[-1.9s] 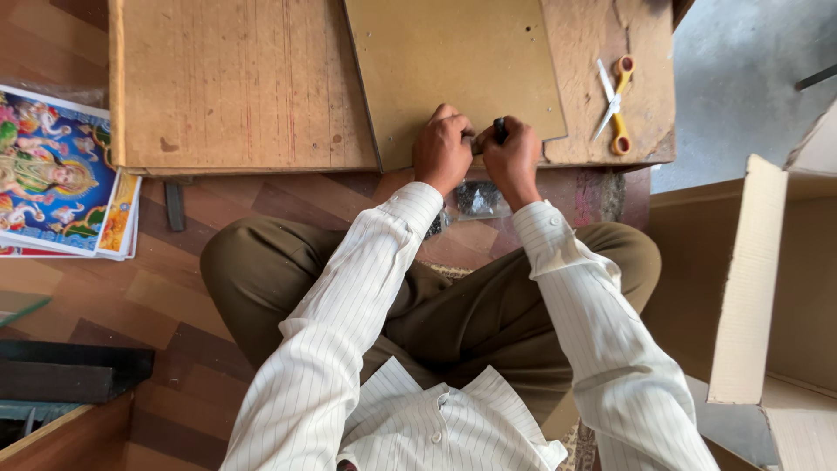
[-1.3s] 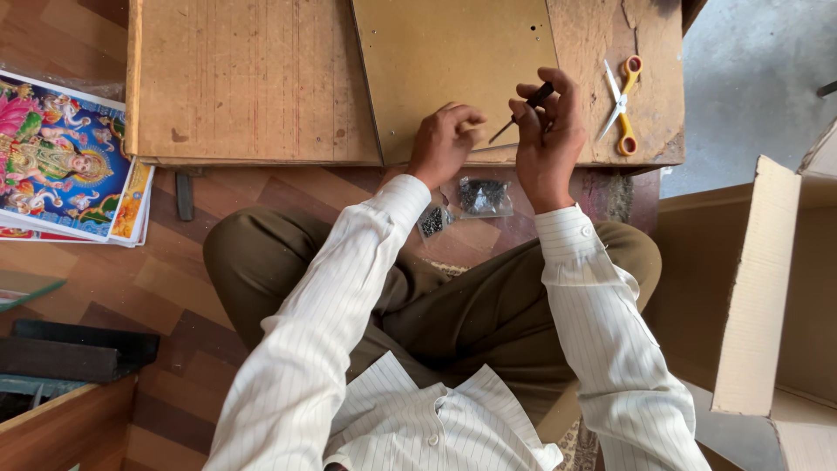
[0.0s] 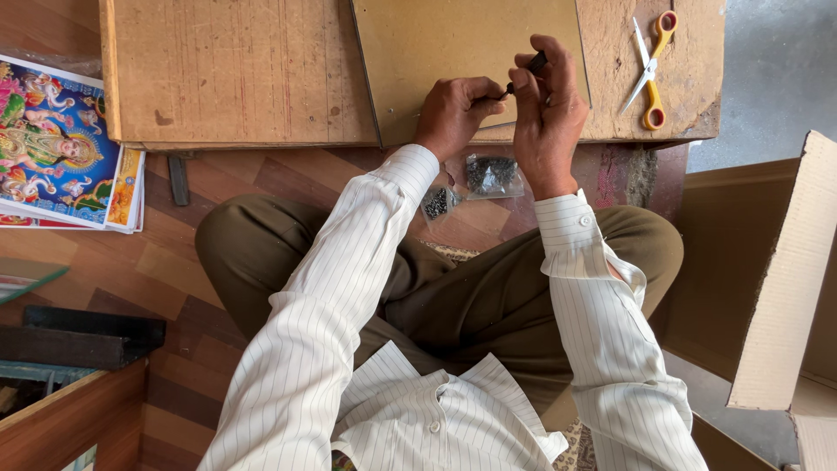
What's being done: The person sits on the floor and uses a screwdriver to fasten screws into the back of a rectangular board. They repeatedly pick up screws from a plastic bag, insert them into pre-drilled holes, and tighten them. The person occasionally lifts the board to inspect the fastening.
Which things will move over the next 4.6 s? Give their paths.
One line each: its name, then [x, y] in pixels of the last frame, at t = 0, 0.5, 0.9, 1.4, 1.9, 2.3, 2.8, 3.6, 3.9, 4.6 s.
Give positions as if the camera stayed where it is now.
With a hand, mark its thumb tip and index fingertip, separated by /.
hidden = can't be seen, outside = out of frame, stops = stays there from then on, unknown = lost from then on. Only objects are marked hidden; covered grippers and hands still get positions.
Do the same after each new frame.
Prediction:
right hand: [521, 69]/[534, 44] [517, 73]/[541, 38] [516, 62]/[523, 29] [525, 64]/[538, 25] [517, 65]/[534, 42] [506, 61]/[528, 53] [512, 53]/[534, 56] [515, 59]/[533, 61] [521, 63]/[534, 34] [513, 58]/[525, 50]

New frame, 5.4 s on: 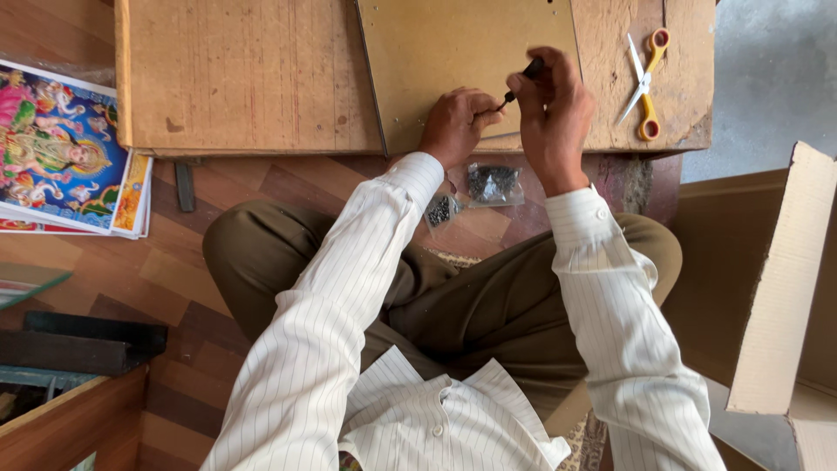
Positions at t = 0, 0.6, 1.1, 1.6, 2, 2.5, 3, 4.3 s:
left hand: [502, 117]/[498, 113] [502, 116]/[499, 110] [503, 117]/[497, 110] [501, 117]/[498, 108] [503, 115]/[499, 109] [501, 115]/[496, 111] [500, 114]/[497, 107] [482, 104]/[495, 97]
right hand: [520, 78]/[537, 58] [515, 75]/[531, 76] [517, 84]/[520, 71] [502, 75]/[532, 81] [521, 77]/[524, 65] [518, 77]/[532, 60] [512, 74]/[527, 72] [515, 72]/[523, 70]

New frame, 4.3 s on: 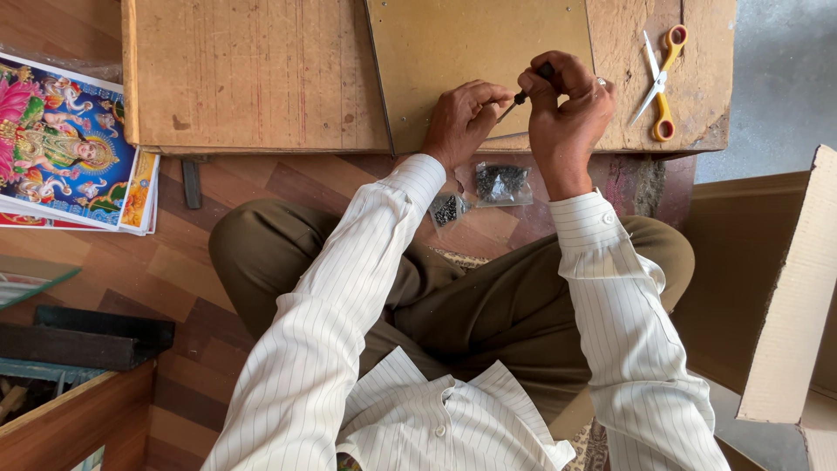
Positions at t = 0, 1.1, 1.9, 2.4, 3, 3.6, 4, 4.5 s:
black-handled screwdriver: [526, 90] [520, 99] [516, 101] [512, 97] [517, 97] [511, 100] stops
left hand: [492, 104]/[505, 97] [366, 98]/[368, 86] stops
right hand: [527, 72]/[535, 70] [523, 74]/[537, 77] [515, 70]/[539, 82] [525, 78]/[521, 50] [526, 82]/[535, 74] [520, 79]/[539, 43] [516, 85]/[534, 79] [522, 86]/[528, 59]

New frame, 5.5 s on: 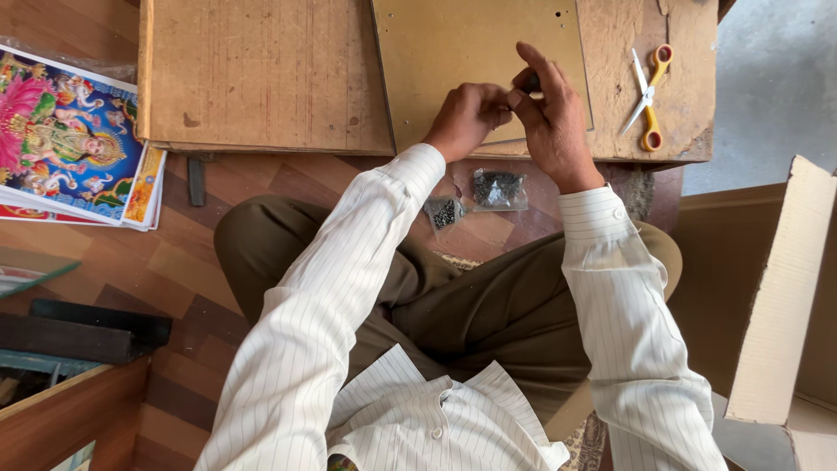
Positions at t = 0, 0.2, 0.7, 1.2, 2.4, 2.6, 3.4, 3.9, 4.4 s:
black-handled screwdriver: [524, 86] [527, 88] [525, 96] [536, 95] [566, 112] [559, 127] [539, 161] [513, 141] [614, 53]
left hand: [509, 113]/[511, 107] [509, 120]/[506, 114] [519, 121]/[497, 112] [518, 127]/[501, 116] [497, 125]/[500, 125] [499, 121]/[497, 125] [477, 96]/[472, 96] [469, 92]/[470, 93] [375, 34]/[365, 45]
right hand: [514, 97]/[521, 45] [517, 98]/[525, 43] [524, 85]/[533, 51] [523, 95]/[537, 52] [574, 85]/[577, 87] [564, 115]/[572, 124] [552, 163]/[544, 159] [521, 169]/[514, 159] [583, 68]/[594, 79]

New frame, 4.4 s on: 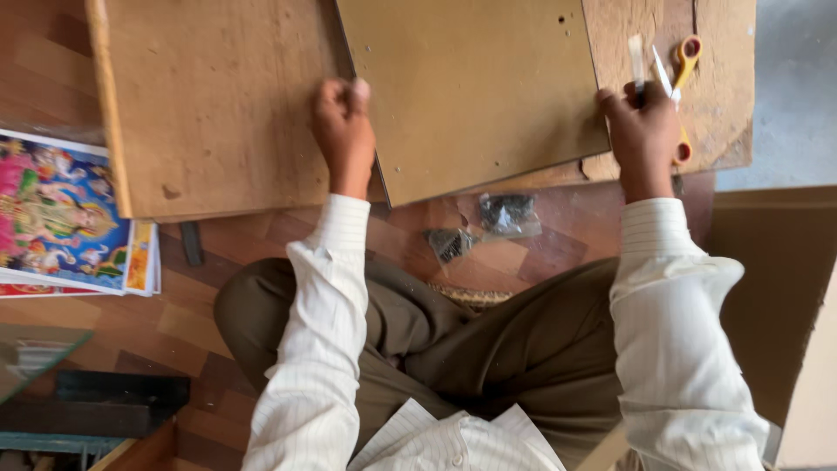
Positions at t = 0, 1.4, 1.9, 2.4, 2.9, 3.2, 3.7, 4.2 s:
tan rectangular board: [477, 81] [638, 143] hidden hidden outside outside outside outside
black-handled screwdriver: [638, 76] [769, 227] [587, 113] [512, 123] stops
left hand: [357, 77]/[348, 90] [495, 236]/[470, 108] unknown
right hand: [601, 89]/[614, 98] [726, 235]/[733, 208] [567, 128]/[565, 123] [450, 147]/[453, 123] [371, 391]/[355, 343] [373, 417]/[363, 361] [396, 367]/[375, 359] [376, 414]/[352, 357]

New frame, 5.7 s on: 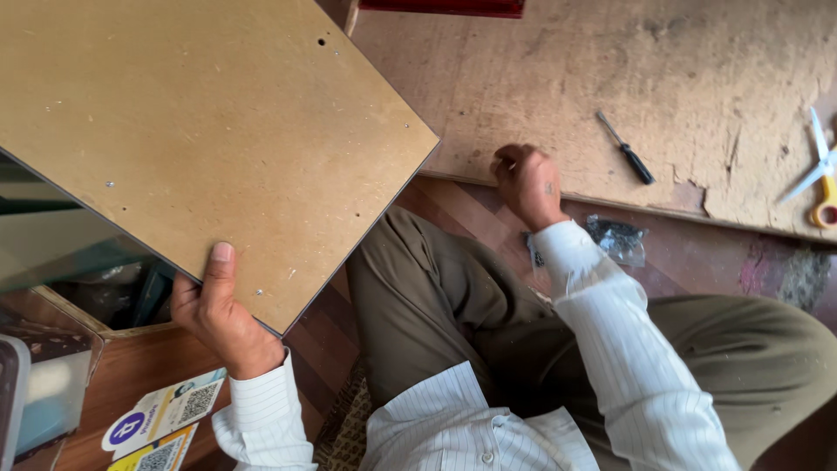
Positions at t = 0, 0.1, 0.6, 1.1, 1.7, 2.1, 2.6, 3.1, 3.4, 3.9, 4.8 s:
tan rectangular board: [216, 128] [205, 132] [260, 139] [373, 123] [473, 126] stops
left hand: [220, 247]/[211, 230] [209, 245]/[199, 228] [259, 228]/[251, 222] [395, 202]/[391, 200] [477, 206]/[465, 204] [537, 263]/[525, 256] [551, 141]/[545, 128] [555, 146]/[556, 135] stops
right hand: [499, 164]/[499, 156] [490, 137]/[489, 124] [501, 105]/[502, 102] [640, 158]/[631, 161] [604, 172]/[607, 173] [591, 170]/[592, 166] [584, 148]/[585, 139] [587, 149]/[583, 144] [588, 151]/[582, 143] [586, 148]/[583, 142] [588, 151]/[590, 145]

